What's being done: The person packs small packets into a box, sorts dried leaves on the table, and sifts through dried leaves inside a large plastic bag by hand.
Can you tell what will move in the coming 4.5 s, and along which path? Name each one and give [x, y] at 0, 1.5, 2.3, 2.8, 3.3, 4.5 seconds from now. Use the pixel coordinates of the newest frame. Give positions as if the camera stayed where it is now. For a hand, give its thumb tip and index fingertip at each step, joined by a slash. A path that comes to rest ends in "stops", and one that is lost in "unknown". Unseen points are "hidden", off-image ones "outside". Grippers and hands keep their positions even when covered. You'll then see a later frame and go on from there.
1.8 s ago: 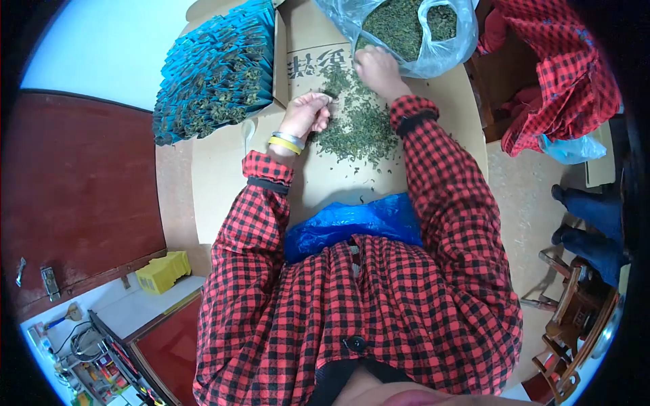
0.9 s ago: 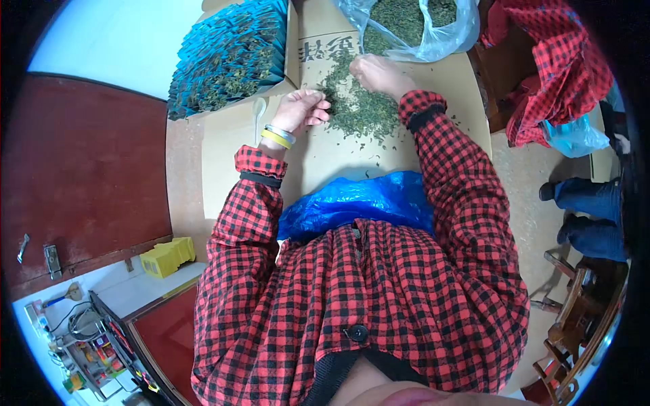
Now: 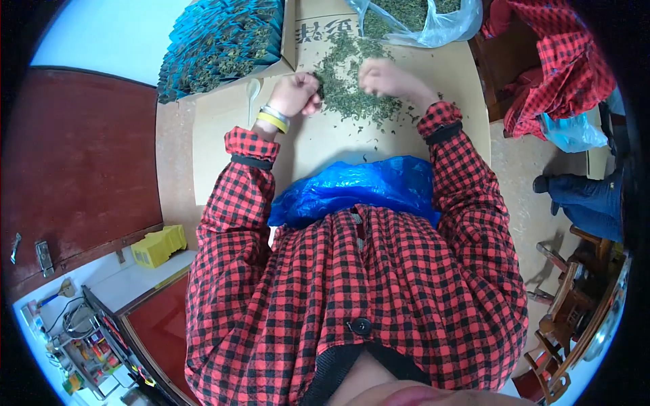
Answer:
pile of loose dried green leaves: [353, 83] [354, 88] [354, 88] [354, 88] [351, 60] [350, 66]
left hand: [316, 84]/[319, 88] [297, 97]/[295, 91] [343, 114]/[337, 112] [381, 182]/[378, 146] [347, 67]/[327, 50] [328, 55]/[326, 52]
right hand: [362, 76]/[362, 77] [381, 78]/[378, 78] [437, 62]/[429, 53] [440, 110]/[462, 98] [335, 57]/[348, 40] [364, 66]/[363, 56]

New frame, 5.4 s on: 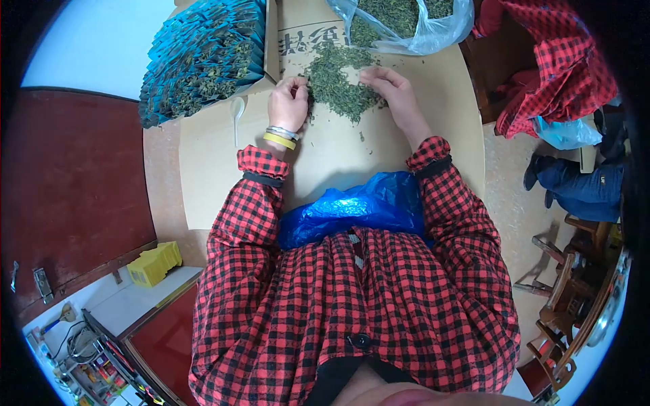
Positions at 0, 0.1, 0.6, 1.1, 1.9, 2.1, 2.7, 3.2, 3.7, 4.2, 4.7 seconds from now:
pile of loose dried green leaves: [340, 83] [341, 85] [347, 89] [334, 100] [331, 84] [331, 84] [324, 101] [328, 107] [339, 76] stops
left hand: [303, 86]/[302, 80] [305, 88]/[302, 79] [336, 42]/[328, 27] [321, 96]/[326, 83] [299, 86]/[297, 75] [294, 87]/[288, 75] [311, 86]/[293, 68] [309, 73]/[306, 64] [307, 81]/[302, 68] [303, 74]/[292, 59] [321, 58]/[307, 47]
right hand: [376, 78]/[368, 69] [381, 76]/[376, 66] [347, 48]/[357, 37] [332, 106]/[329, 76] [354, 22]/[356, 3] [329, 59]/[330, 33] [325, 112]/[318, 87] [315, 108]/[316, 79] outside [312, 22]/[318, 7] [423, 70]/[439, 59]

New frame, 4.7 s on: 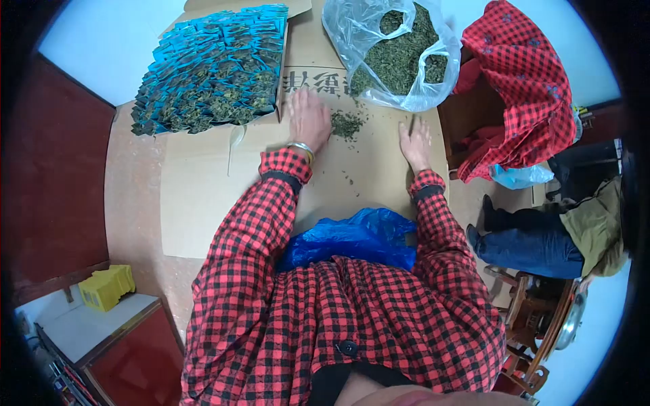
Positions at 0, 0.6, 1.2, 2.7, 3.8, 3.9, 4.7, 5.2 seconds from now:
pile of loose dried green leaves: [346, 125] [352, 120] [357, 115] [336, 131] stops
left hand: [326, 103]/[314, 90] [371, 55]/[367, 59] [356, 50]/[352, 57] [318, 125]/[311, 111] [314, 123]/[307, 109] stops
right hand: [405, 125]/[420, 116] [341, 94]/[342, 86] [321, 131]/[318, 119] [351, 217]/[378, 181] [382, 50]/[384, 49] [363, 90]/[362, 77] [316, 129]/[318, 121] [373, 74]/[385, 71]

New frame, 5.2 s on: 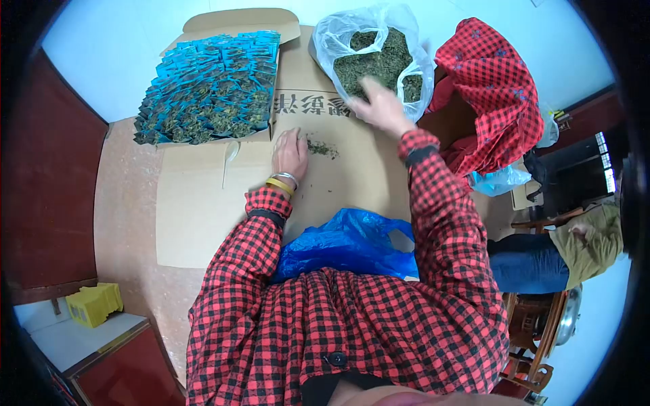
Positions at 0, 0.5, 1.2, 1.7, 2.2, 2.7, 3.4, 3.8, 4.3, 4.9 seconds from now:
large clear plastic bag of dried leaves: [373, 64] [370, 74] [363, 80] [358, 92] stops
right hand: [355, 94]/[366, 91] [336, 133]/[346, 135] [301, 65]/[303, 56] [356, 100]/[348, 92] [398, 75]/[393, 70] [398, 109]/[399, 88] [391, 85]/[401, 76] [382, 98]/[385, 71] [374, 83]/[373, 70] [375, 82]/[375, 69]

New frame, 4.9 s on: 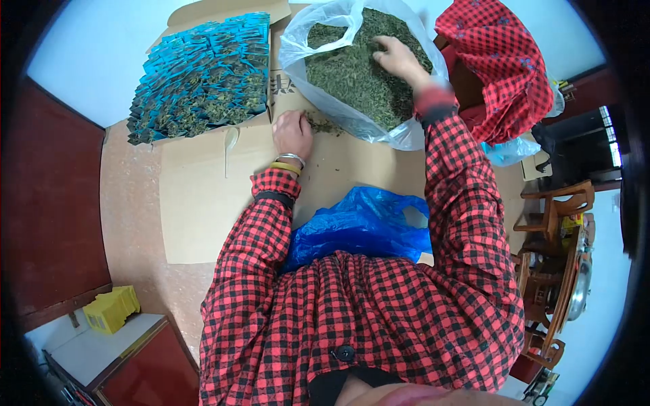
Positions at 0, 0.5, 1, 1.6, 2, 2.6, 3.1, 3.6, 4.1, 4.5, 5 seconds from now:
left hand: [304, 117]/[303, 112] [303, 117]/[303, 112] [303, 117]/[302, 112] [309, 117]/[304, 102] [330, 53]/[322, 43] [374, 127]/[372, 119] [355, 146]/[356, 145] [365, 135]/[361, 130] [371, 105]/[373, 102] [339, 105]/[347, 107] [337, 110]/[343, 109]
right hand: [375, 54]/[373, 40] [387, 90]/[378, 76] [359, 65]/[353, 47] [406, 111]/[402, 106] [396, 76]/[399, 76] [389, 86]/[384, 81] [364, 87]/[362, 86] [392, 83]/[389, 85] [391, 89]/[383, 87] [363, 111]/[354, 101] [370, 104]/[365, 99]

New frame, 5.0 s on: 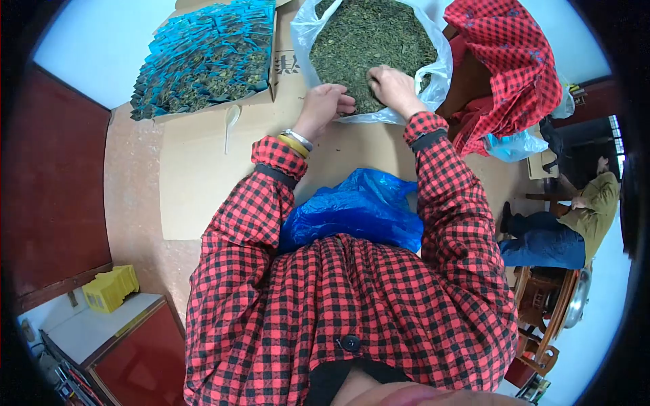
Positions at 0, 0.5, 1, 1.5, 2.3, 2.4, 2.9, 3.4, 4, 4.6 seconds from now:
left hand: [339, 89]/[346, 89] [337, 91]/[344, 92] [339, 93]/[347, 92] [342, 92]/[351, 93] [347, 91]/[359, 91] [349, 93]/[361, 92] [353, 111]/[356, 113] [356, 113]/[355, 108] [345, 130]/[348, 122] [348, 127]/[350, 122]
right hand: [374, 86]/[370, 81] [375, 82]/[368, 77] [377, 86]/[376, 85] [378, 86]/[373, 79] [363, 89]/[357, 78] [364, 90]/[357, 78] [415, 111]/[412, 87] [360, 74]/[363, 53] [355, 97]/[344, 87] [398, 122]/[393, 117]

